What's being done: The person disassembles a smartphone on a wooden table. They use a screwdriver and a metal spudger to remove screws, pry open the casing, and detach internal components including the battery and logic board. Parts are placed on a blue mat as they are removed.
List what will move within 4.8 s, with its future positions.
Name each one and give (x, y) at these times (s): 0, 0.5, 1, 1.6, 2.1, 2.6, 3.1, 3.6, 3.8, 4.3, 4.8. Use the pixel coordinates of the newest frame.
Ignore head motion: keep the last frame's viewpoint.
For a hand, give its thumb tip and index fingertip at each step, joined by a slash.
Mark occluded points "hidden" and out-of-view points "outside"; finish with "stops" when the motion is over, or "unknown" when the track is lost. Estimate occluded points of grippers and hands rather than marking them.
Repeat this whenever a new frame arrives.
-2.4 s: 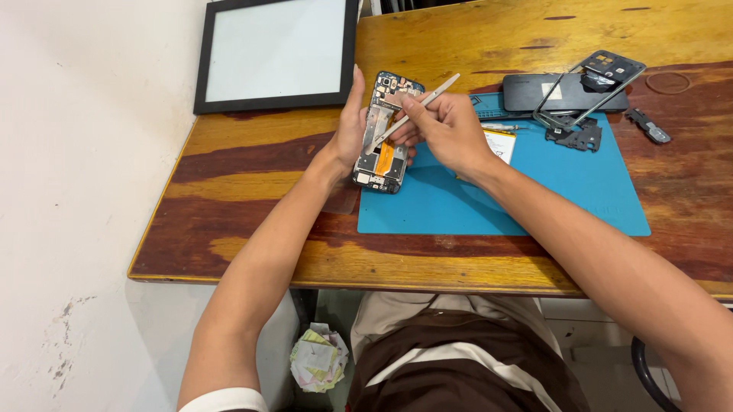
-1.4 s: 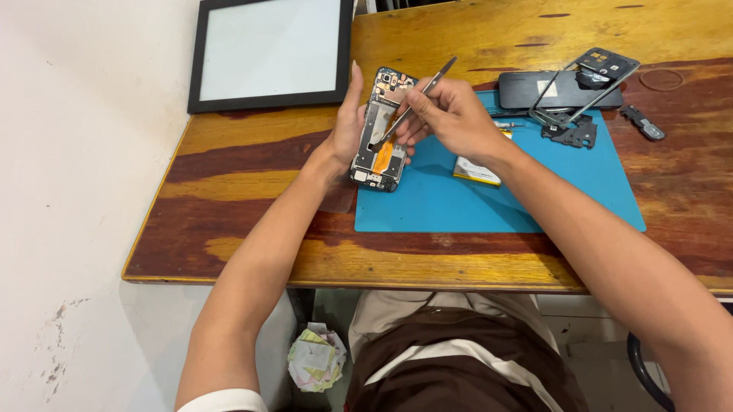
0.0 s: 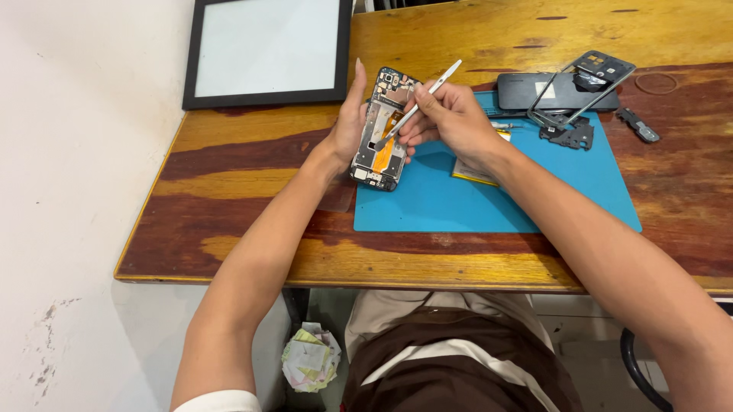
metal spudger: (419, 104) (416, 103) (405, 116) (403, 121) (405, 117) (403, 117) (405, 117) (403, 116) (403, 115) (429, 109) (403, 160)
left hand: (354, 65)/(421, 111) (352, 63)/(419, 111) (355, 66)/(425, 116) (354, 64)/(411, 119) (356, 63)/(391, 129) (355, 62)/(389, 126) (353, 63)/(387, 130) (354, 61)/(384, 126) (356, 61)/(402, 124) (352, 63)/(421, 110) (383, 73)/(425, 104)
right hand: (421, 86)/(410, 112) (417, 84)/(406, 111) (398, 108)/(392, 125) (394, 113)/(387, 131) (401, 104)/(394, 126) (395, 107)/(387, 126) (399, 101)/(392, 124) (395, 105)/(390, 123) (394, 104)/(388, 123) (409, 111)/(425, 148) (380, 160)/(402, 169)

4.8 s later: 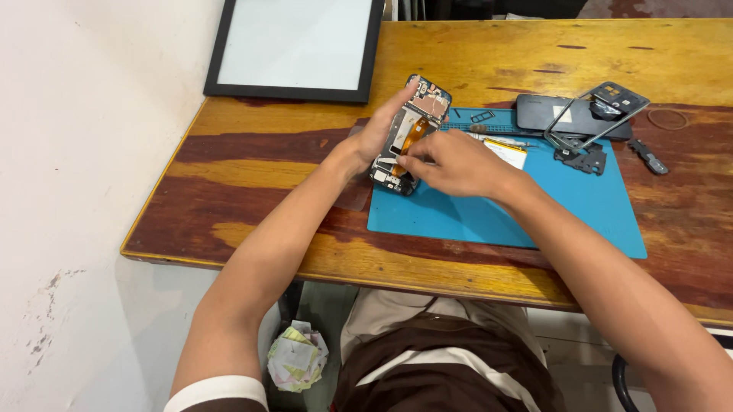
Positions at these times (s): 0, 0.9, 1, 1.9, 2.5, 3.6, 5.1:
metal spudger: (421, 167) (413, 170) (413, 170) (412, 172) (410, 178) (412, 173) (416, 177)
left hand: (412, 83)/(445, 116) (400, 72)/(443, 108) (399, 72)/(441, 108) (394, 72)/(446, 117) (396, 75)/(447, 114) (394, 76)/(443, 115) (390, 77)/(448, 117)
right hand: (401, 165)/(419, 176) (397, 165)/(407, 172) (395, 167)/(407, 170) (393, 169)/(407, 176) (392, 175)/(410, 181) (391, 174)/(402, 177) (399, 178)/(410, 172)

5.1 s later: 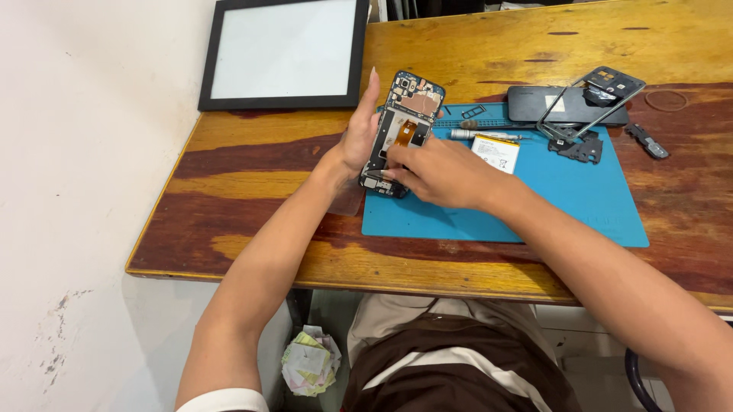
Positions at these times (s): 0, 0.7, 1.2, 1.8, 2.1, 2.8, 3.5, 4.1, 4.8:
metal spudger: (405, 175) (404, 175) (399, 172) (403, 171) (425, 133) (409, 165) (494, 98) (502, 145) (502, 145)
logic board with copper shield: (417, 97) (415, 97) (415, 95) (416, 98) (412, 95) (420, 97) (417, 99) (392, 85) (398, 89)
left hand: (371, 75)/(436, 110) (369, 74)/(436, 110) (369, 75)/(439, 104) (369, 76)/(436, 111) (366, 76)/(426, 126) (372, 70)/(440, 106) (387, 80)/(445, 116) (355, 75)/(422, 90) (360, 79)/(430, 92)
right hand: (388, 177)/(399, 170) (385, 174)/(399, 171) (383, 174)/(399, 178) (386, 173)/(402, 180) (406, 134)/(418, 145) (398, 166)/(403, 149) (495, 87)/(495, 87) (475, 153)/(533, 148) (470, 146)/(478, 122)

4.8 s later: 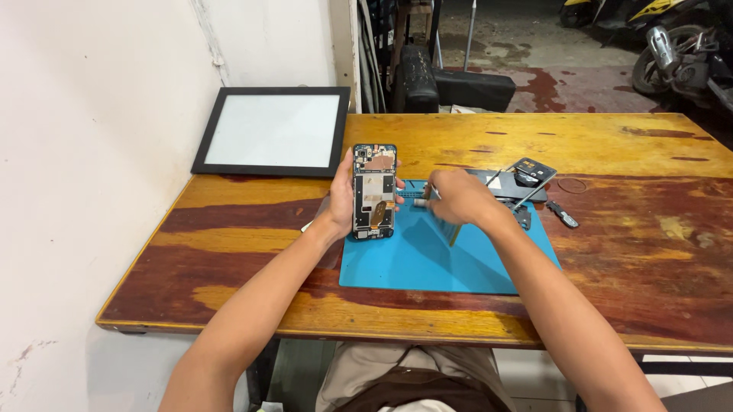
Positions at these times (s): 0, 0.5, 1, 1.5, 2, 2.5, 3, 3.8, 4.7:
opened smartphone chassis: (373, 192) (374, 190) (364, 178) (363, 189) (371, 191) (370, 196) (372, 198) stops
metal spudger: (454, 197) (454, 197) (454, 197) (454, 197) (442, 195) (436, 152) (425, 160) (432, 162) (422, 159)
white battery with yellow edges: (444, 217) (441, 223) (440, 242) stops
left hand: (347, 149)/(399, 163) (345, 152)/(390, 160) (353, 142)/(354, 148) (363, 152)/(380, 153) (347, 148)/(396, 156) (340, 147)/(396, 161) (381, 163)/(391, 167) (384, 165)/(392, 171) (388, 167)/(399, 176)
right hand: (430, 206)/(436, 188) (426, 211)/(421, 200) (429, 237)/(423, 213) (468, 189)/(462, 184) (451, 199)/(447, 197) (431, 155)/(431, 151) (413, 161)/(421, 163) (417, 165)/(428, 167) (403, 161)/(408, 167)

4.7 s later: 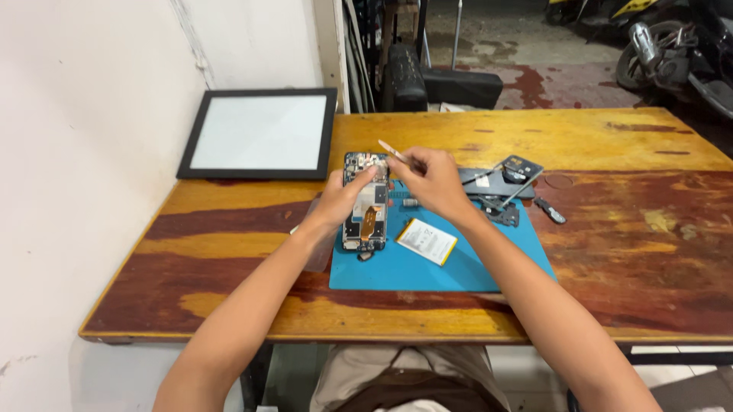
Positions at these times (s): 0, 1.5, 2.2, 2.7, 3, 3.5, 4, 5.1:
opened smartphone chassis: (365, 203) (369, 203) (369, 206) (367, 213) (362, 218) (364, 231) stops
metal spudger: (407, 161) (411, 178) (395, 192) (389, 195) (411, 171) (418, 176) hidden (466, 206)
logic board with copper shield: (365, 167) (371, 167) (377, 170) (382, 182) (398, 156) (392, 186) (377, 172) (355, 179)
black-handled brush: hidden hidden hidden hidden hidden hidden (450, 175) (428, 165)
left hand: (376, 169)/(387, 177) (364, 192)/(379, 178) (365, 200)/(379, 176) (369, 186)/(384, 192) (369, 188)/(369, 191) (373, 175)/(361, 188) (370, 164)/(372, 175) (338, 154)/(374, 165)
right hand: (391, 163)/(396, 168) (402, 185)/(405, 180) (389, 203)/(387, 155) (388, 189)/(387, 174) (403, 166)/(402, 164) (397, 181)/(393, 182) (428, 184)/(452, 196) (408, 162)/(415, 161)

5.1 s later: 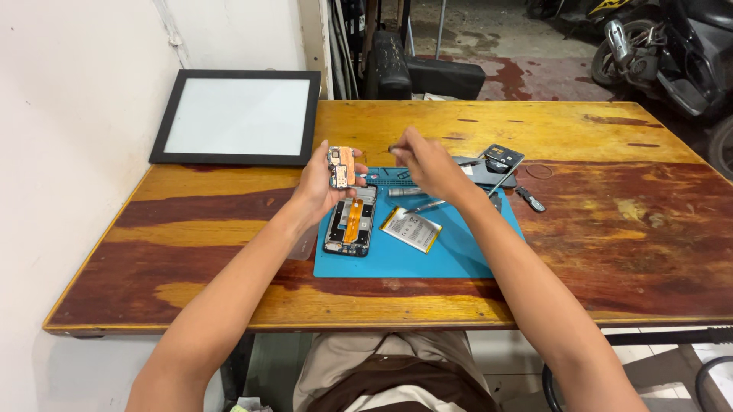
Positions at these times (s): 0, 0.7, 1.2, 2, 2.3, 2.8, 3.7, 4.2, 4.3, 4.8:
logic board with copper shield: (341, 167) (353, 176) (349, 170) (354, 171) (350, 171) (350, 163) (343, 161) (343, 170) (341, 167) (296, 140)
black-handled brush: (415, 154) (390, 167) (384, 177) (385, 175) (383, 177) (385, 173) (378, 186) (386, 167) (392, 170) (368, 147)
left hand: (324, 141)/(360, 154) (344, 149)/(362, 163) (336, 145)/(360, 157) (342, 145)/(365, 159) (341, 143)/(367, 158) (331, 139)/(365, 145) (320, 136)/(358, 140) (349, 139)/(362, 150) (361, 148)/(363, 151) (320, 124)/(317, 124)
right hand: (395, 151)/(402, 150) (364, 171)/(361, 162) (363, 172)/(362, 168) (364, 181)/(363, 178) (358, 177)/(355, 177) (361, 176)/(357, 166) (357, 194)/(350, 180) (369, 172)/(368, 136) (373, 174)/(376, 127) (392, 156)/(394, 161)

